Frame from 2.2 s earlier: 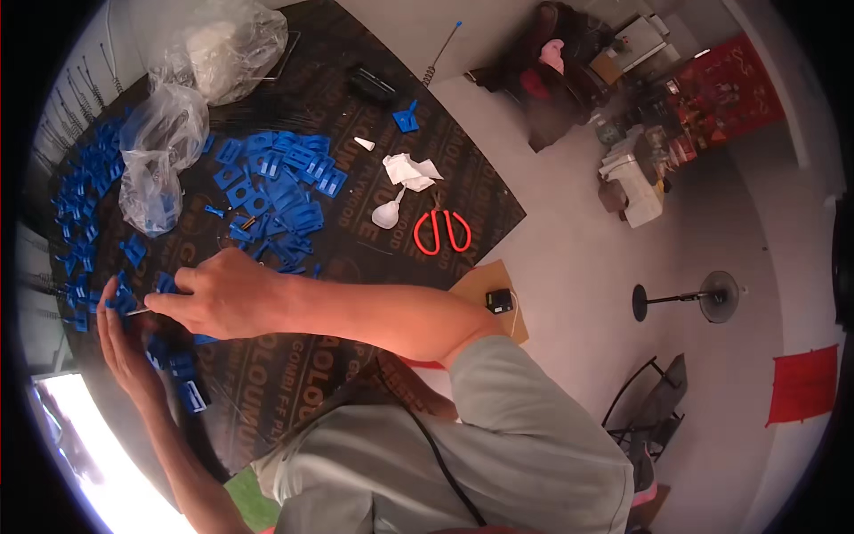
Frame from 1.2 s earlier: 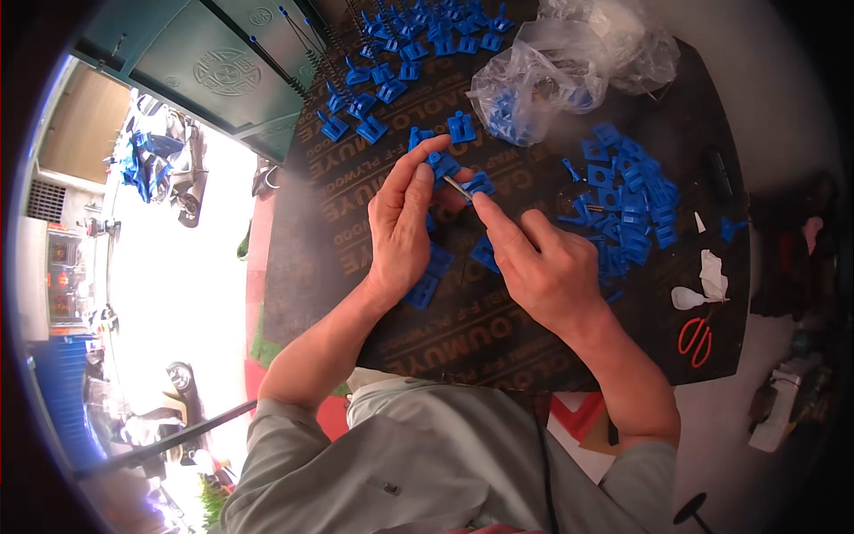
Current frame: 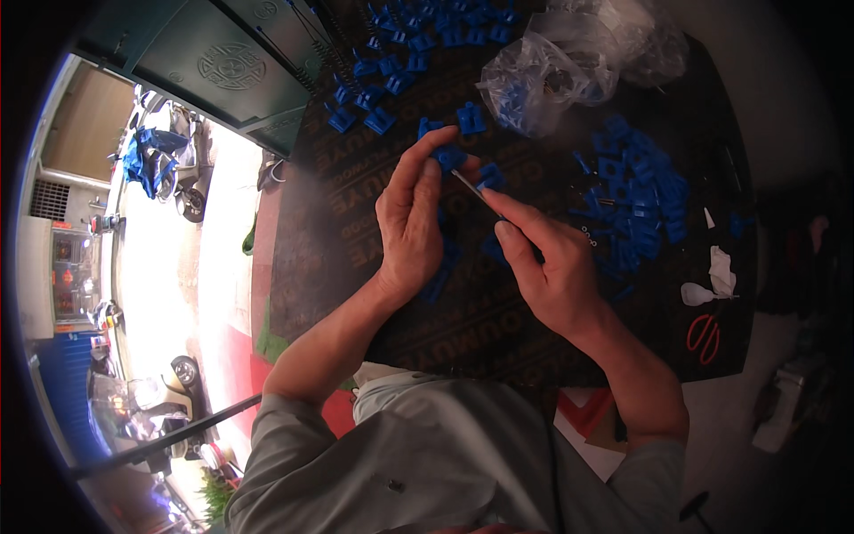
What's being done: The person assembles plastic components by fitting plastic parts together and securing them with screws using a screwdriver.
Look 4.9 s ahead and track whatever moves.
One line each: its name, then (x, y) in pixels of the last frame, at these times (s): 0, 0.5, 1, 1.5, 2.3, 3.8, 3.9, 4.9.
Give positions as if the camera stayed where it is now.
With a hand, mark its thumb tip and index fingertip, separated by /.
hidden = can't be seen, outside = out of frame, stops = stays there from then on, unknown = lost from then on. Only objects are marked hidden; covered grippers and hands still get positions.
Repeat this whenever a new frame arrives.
screwdriver with blue handle: (483, 199) (484, 186) (487, 193) (487, 193) (518, 196) (574, 191) (574, 191) (573, 198)
blue plastic base with stem: (450, 158) (453, 154) (454, 156) (455, 156) (471, 158) (521, 199) stops
left hand: (430, 163)/(448, 129) (437, 161)/(452, 127) (437, 163)/(455, 131) (439, 161)/(454, 129) (457, 160)/(472, 133) (529, 230)/(520, 190) (529, 231)/(520, 190) (535, 229)/(519, 183)
right hand: (500, 231)/(490, 192) (516, 220)/(497, 186) (502, 227)/(496, 188) (503, 222)/(496, 188) (516, 209)/(521, 197) (537, 196)/(536, 190) stops

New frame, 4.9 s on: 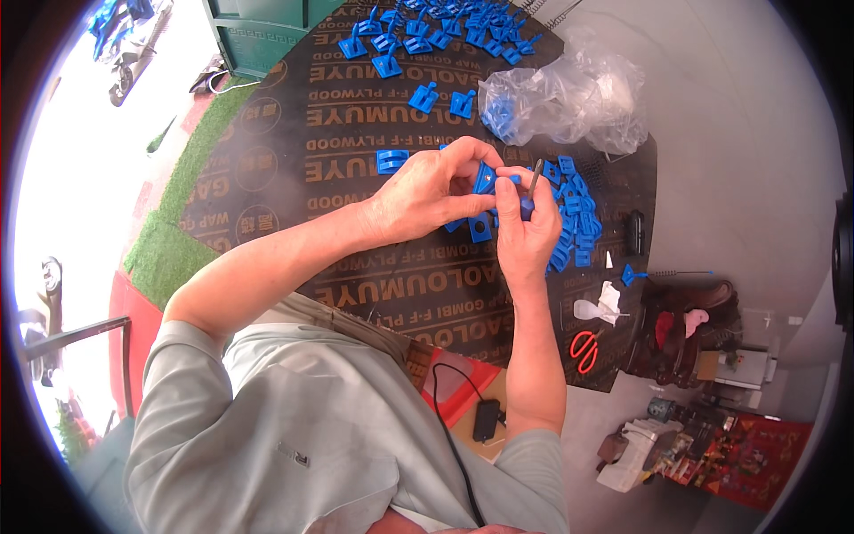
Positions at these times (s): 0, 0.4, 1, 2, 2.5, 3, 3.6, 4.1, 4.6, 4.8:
blue plastic base with stem: (487, 180) (487, 186) (485, 180) (491, 172) (483, 168) (481, 173) (485, 157) (491, 163) (491, 175) (491, 179)
left hand: (492, 206)/(491, 167) (489, 218)/(486, 174) (486, 209)/(489, 168) (482, 173)/(485, 158) (471, 176)/(480, 154) (467, 176)/(478, 156) (469, 162)/(467, 154) (481, 172)/(483, 164) (482, 163)/(490, 176) (482, 164)/(487, 181)
right hand: (502, 178)/(503, 178) (499, 187)/(500, 182) (498, 184)/(501, 179) (515, 175)/(515, 160) (505, 172)/(496, 161) (503, 170)/(498, 156) (520, 172)/(513, 162) (497, 179)/(507, 169) stops

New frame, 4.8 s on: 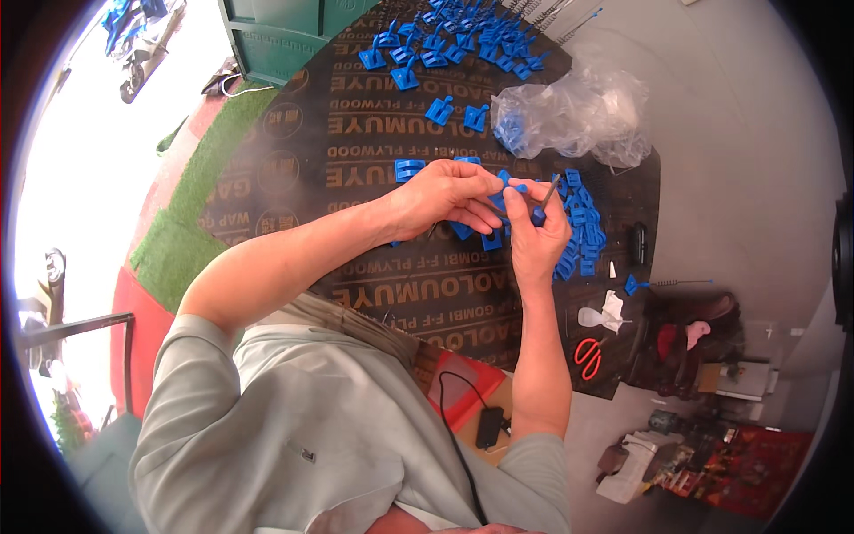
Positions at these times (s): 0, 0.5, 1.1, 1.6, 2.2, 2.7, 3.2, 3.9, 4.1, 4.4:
screwdriver with blue handle: (542, 207) (548, 198) (545, 200) (540, 204) (543, 204) (547, 209) (546, 209) (534, 204) (530, 207) (522, 206)
blue plastic base with stem: (503, 190) (507, 198) (508, 199) (503, 202) (503, 192) (506, 196) (505, 193) (493, 182) (493, 172) (490, 181)
left hand: (495, 176)/(499, 192) (501, 189)/(495, 201) (508, 197)/(499, 206) (506, 204)/(497, 215) (501, 187)/(495, 205) (501, 191)/(496, 203) (502, 184)/(501, 202) (485, 181)/(494, 195) (481, 179)/(489, 186) (484, 189)/(494, 193)
right hand: (507, 191)/(515, 185) (535, 187)/(512, 190) (531, 190)/(509, 192) (524, 194)/(507, 202) (520, 197)/(509, 184) (518, 198)/(514, 192) (518, 194)/(514, 186) (514, 186)/(513, 176) (504, 188)/(511, 178) (491, 190)/(506, 183)

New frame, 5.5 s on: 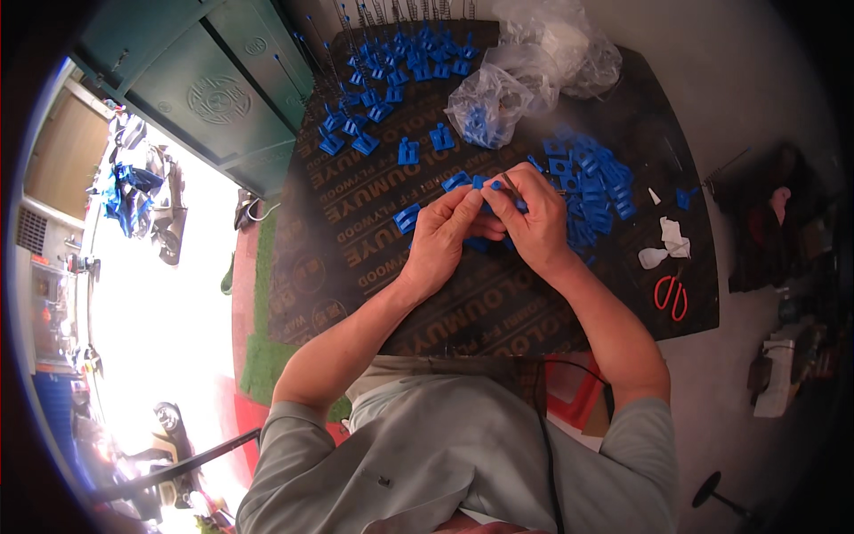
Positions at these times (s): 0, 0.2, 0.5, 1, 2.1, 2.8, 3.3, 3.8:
screwdriver with blue handle: (516, 196) (519, 192) (534, 174) (524, 178) (527, 187) (526, 189) (523, 191) (516, 191)
left hand: (472, 193)/(496, 199) (466, 186)/(491, 193) (458, 179)/(479, 192) (467, 177)/(478, 190) (493, 213)/(487, 178) (491, 210)/(487, 181) stops
right hand: (485, 192)/(497, 187) (487, 188)/(494, 179) (510, 166)/(497, 163) (502, 175)/(489, 174) (490, 190)/(501, 190) stops

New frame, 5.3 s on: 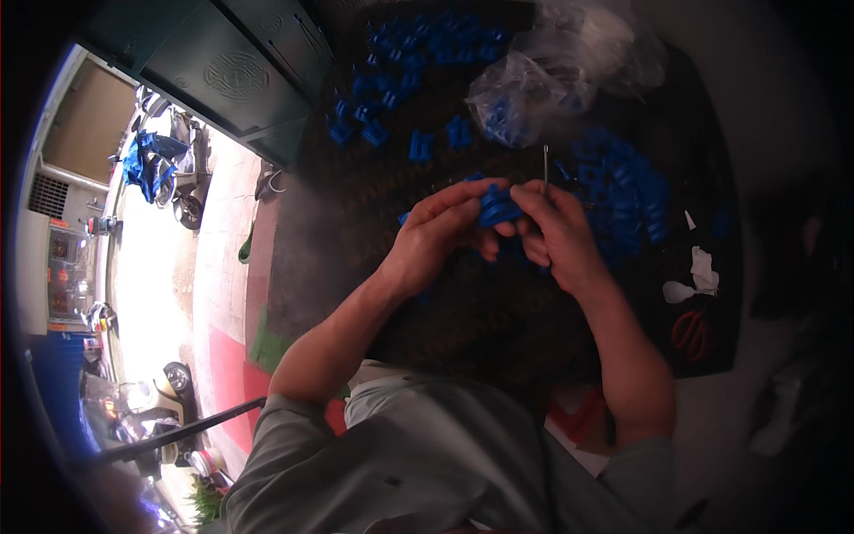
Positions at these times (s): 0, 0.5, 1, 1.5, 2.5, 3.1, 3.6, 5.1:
screwdriver with blue handle: (546, 186) (553, 186) (547, 179) (501, 194) (498, 190) (502, 191) (502, 197) hidden
blue plastic base with stem: (499, 206) (507, 202) (493, 194) (466, 172) (465, 174) (466, 176) (467, 184) (473, 192)
left hand: (471, 198)/(501, 183) (490, 213)/(500, 183) (479, 203)/(479, 186) (445, 171)/(448, 164) (450, 176)/(448, 164) (458, 178)/(463, 159) (461, 181)/(474, 169) (462, 192)/(468, 163)
right hand: (523, 190)/(517, 207) (527, 185)/(527, 200) (529, 180)/(522, 171) (507, 207)/(494, 171) (511, 208)/(499, 174) (514, 206)/(502, 176) (511, 209)/(502, 184) (493, 204)/(504, 184)

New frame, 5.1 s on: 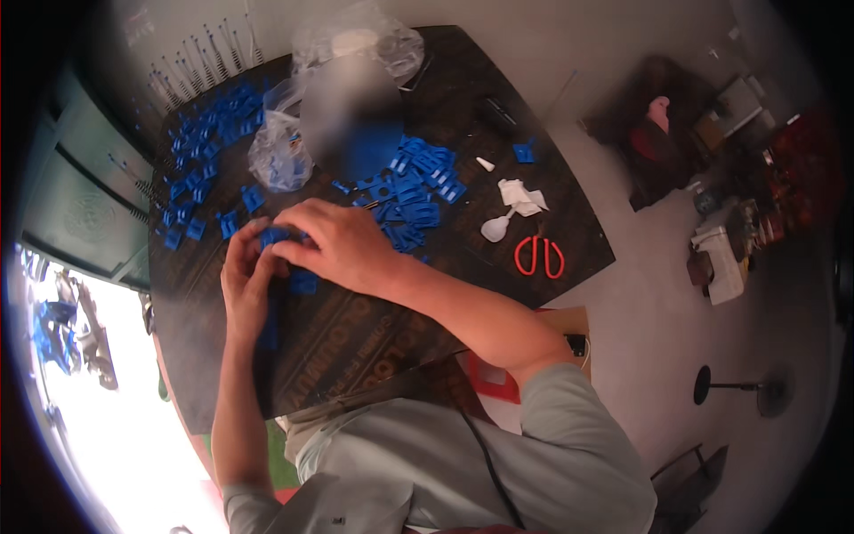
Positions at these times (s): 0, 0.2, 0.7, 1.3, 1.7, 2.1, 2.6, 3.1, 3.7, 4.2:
screwdriver with blue handle: hidden (290, 224) (293, 223) (284, 238) (288, 230) (294, 231) (299, 231) (298, 237) (303, 238) (320, 228)
left hand: (268, 245)/(266, 219) (284, 250)/(286, 232) (282, 251)/(285, 235) (284, 250)/(289, 241) (286, 247)/(288, 230) (299, 258)/(290, 233) (301, 257)/(294, 233) (301, 257)/(297, 246) (305, 258)/(299, 240) (300, 261)/(290, 223)
right hand: (289, 242)/(293, 222) (288, 240)/(297, 226) (286, 235)/(303, 233) (287, 248)/(303, 240) (284, 244)/(291, 230) (288, 246)/(295, 234) (290, 250)/(294, 235) (291, 254)/(295, 240) (292, 250)/(292, 234) (298, 258)/(296, 241)

